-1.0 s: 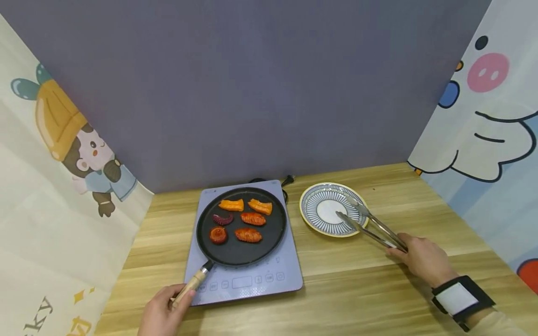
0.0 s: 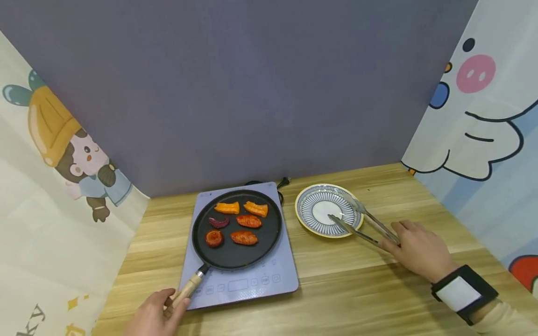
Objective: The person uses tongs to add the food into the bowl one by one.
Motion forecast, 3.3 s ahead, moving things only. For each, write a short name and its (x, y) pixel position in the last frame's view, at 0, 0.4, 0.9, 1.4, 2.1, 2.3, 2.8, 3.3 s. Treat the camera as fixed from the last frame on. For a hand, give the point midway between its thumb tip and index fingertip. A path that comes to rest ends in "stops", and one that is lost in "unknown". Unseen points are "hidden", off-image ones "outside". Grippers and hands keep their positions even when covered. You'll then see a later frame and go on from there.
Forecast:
left hand: (183, 299) (190, 272) (233, 229) (246, 208) (251, 209) (252, 213) unknown
right hand: (391, 236) (372, 219) (312, 205) (296, 186) (290, 197) (289, 199) (285, 202) unknown

